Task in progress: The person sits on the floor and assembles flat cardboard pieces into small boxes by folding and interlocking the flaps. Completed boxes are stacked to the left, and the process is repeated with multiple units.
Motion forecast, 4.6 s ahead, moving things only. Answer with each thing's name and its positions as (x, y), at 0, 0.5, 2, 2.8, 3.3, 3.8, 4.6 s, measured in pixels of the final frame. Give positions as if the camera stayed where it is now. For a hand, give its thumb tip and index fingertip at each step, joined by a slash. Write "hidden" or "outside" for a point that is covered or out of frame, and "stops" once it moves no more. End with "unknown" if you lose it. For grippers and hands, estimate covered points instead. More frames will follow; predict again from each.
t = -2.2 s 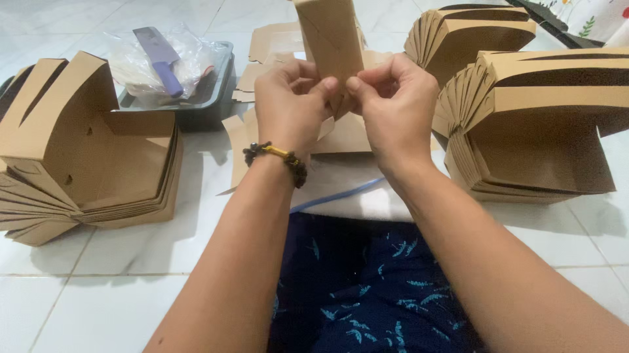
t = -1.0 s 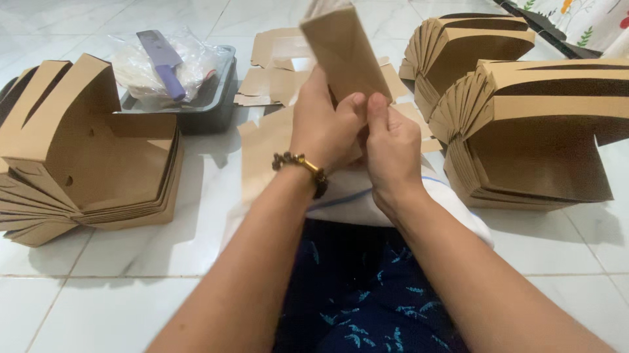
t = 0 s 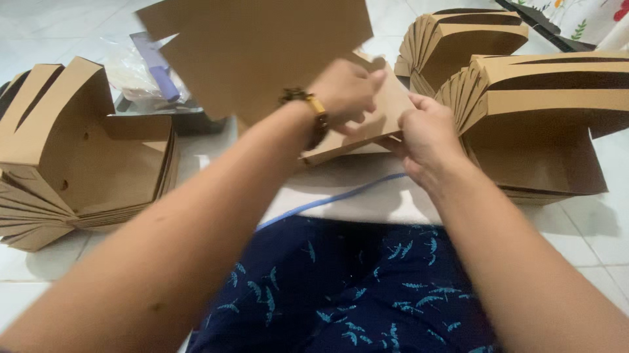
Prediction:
brown cardboard box with hinged lid: (300, 83) (283, 97) (302, 75) (322, 90) (328, 78) (332, 78) (325, 76)
left hand: (382, 73)/(376, 89) (339, 108)/(337, 111) (345, 115)/(340, 100) (361, 120)/(347, 104) (356, 98)/(348, 96) (347, 78)/(347, 94) (340, 127)/(340, 129)
right hand: (395, 117)/(387, 94) (362, 129)/(345, 121) (374, 118)/(376, 123) (372, 110)/(387, 113) (377, 101)/(371, 92) (388, 93)/(362, 136) (372, 104)/(365, 109)

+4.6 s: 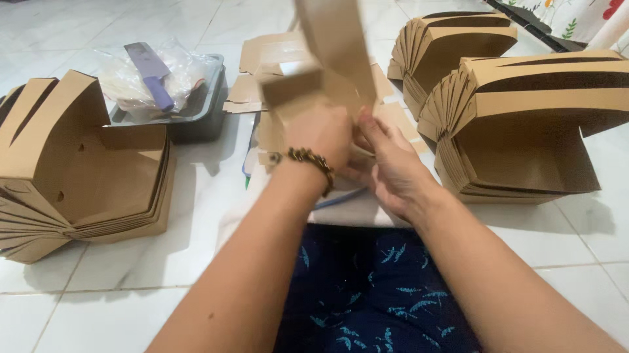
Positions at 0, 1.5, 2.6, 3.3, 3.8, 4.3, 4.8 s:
brown cardboard box with hinged lid: (324, 83) (323, 84) (323, 86) (324, 88) (364, 88) (343, 105) (346, 138)
left hand: (340, 134)/(339, 135) (357, 135)/(353, 136) (361, 107)/(355, 118) (348, 102)/(355, 92) (287, 58)/(266, 55) (295, 99)/(303, 117) (264, 103)/(247, 48)
right hand: (372, 111)/(364, 115) (369, 136)/(374, 122) (372, 113)/(384, 111) (381, 94)/(368, 92) (432, 101)/(421, 100) (391, 91)/(393, 93) (392, 125)/(397, 146)

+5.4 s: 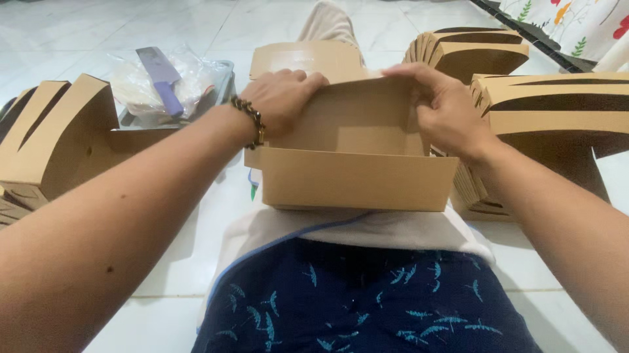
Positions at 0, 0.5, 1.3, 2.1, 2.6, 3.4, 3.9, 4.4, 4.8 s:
brown cardboard box with hinged lid: (354, 147) (343, 139) (316, 110) (319, 105) (311, 111) (293, 115) (294, 114) (289, 118) (299, 117)
left hand: (305, 111)/(321, 85) (330, 64)/(329, 63) (399, 71)/(394, 81) (384, 104)/(371, 93) (380, 98)/(374, 90) (385, 97)/(378, 98) (385, 95)/(385, 98) (375, 101)/(376, 99) (380, 105)/(379, 103)
right hand: (418, 108)/(389, 78) (445, 116)/(411, 93) (414, 119)/(420, 67) (416, 107)/(409, 105) (401, 106)/(402, 106) (392, 100)/(393, 96) (391, 101)/(400, 96) (383, 111)/(396, 104) (390, 103)/(385, 88)

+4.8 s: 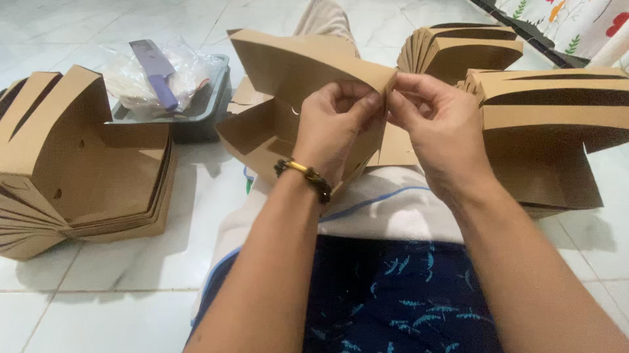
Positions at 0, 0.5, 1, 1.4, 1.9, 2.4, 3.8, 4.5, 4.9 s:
brown cardboard box with hinged lid: (295, 108) (317, 91) (309, 86) (318, 109) (343, 72) (341, 119) (316, 88) (297, 82) (285, 103)
left hand: (375, 96)/(375, 95) (391, 85)/(380, 95) (383, 77)/(383, 87) (391, 74)/(396, 86) (401, 88)/(383, 97) (281, 176)/(274, 166) (355, 153)/(343, 155) (365, 154)/(358, 158) (369, 153)/(370, 146)
right hand: (385, 94)/(380, 79) (376, 100)/(365, 90) (371, 122)/(359, 108) (371, 126)/(366, 124) (369, 135)/(357, 115) (408, 142)/(395, 149) (380, 154)/(374, 157) (375, 155)/(371, 152) (374, 159)/(373, 156)

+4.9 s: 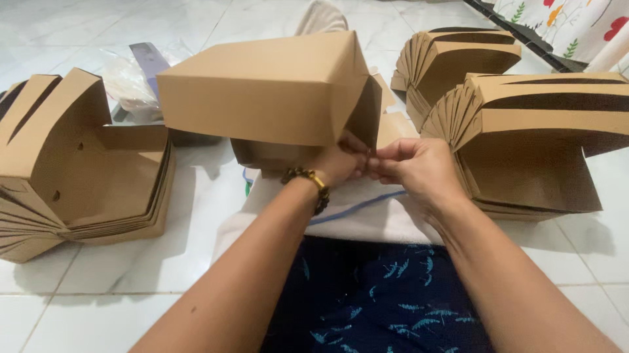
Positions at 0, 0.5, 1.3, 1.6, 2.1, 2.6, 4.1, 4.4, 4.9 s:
brown cardboard box with hinged lid: (285, 108) (293, 96) (227, 190) (218, 190) (310, 159) (345, 194) (311, 112) (281, 99) (312, 93)
left hand: (368, 158)/(370, 150) (374, 144)/(367, 140) (274, 114)/(257, 114) (241, 121)/(227, 116) (266, 137)/(254, 105) (268, 129)/(287, 115) (252, 93)/(285, 93) (204, 82)/(264, 70) (200, 38)/(216, 27)
right hand: (373, 164)/(373, 161) (371, 144)/(373, 132) (361, 123)/(354, 127) (291, 134)/(311, 107) (381, 105)/(371, 98) (398, 110)/(396, 125) (390, 94)/(411, 74) (341, 122)/(343, 139) (385, 80)/(373, 64)

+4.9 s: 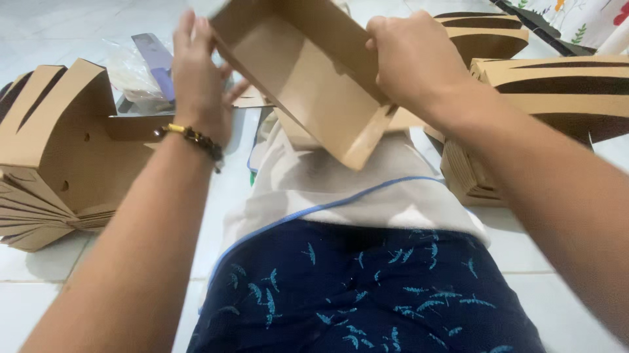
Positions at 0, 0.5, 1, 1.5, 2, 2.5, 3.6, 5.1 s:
brown cardboard box with hinged lid: (314, 78) (324, 137) (325, 138) (278, 87) (459, 65) (209, 74) (89, 123) (80, 154)
flat die-cut cardboard sheet: (326, 79) (326, 79) (326, 79) (326, 79) (326, 79) (326, 79) (326, 79) (338, 102)
left hand: (202, 22)/(217, 11) (281, 90)/(290, 89) (281, 93)/(282, 86) (208, 59)/(179, 2) (372, 53)/(315, 8) (146, 82)/(129, 73) (147, 156)/(143, 141) (296, 146)/(283, 127)
right hand: (389, 63)/(376, 47) (365, 101)/(356, 95) (363, 111)/(345, 87) (267, 193)/(264, 152) (416, 171)/(384, 144) (262, 151)/(243, 137) (140, 202)/(113, 170) (341, 148)/(343, 148)

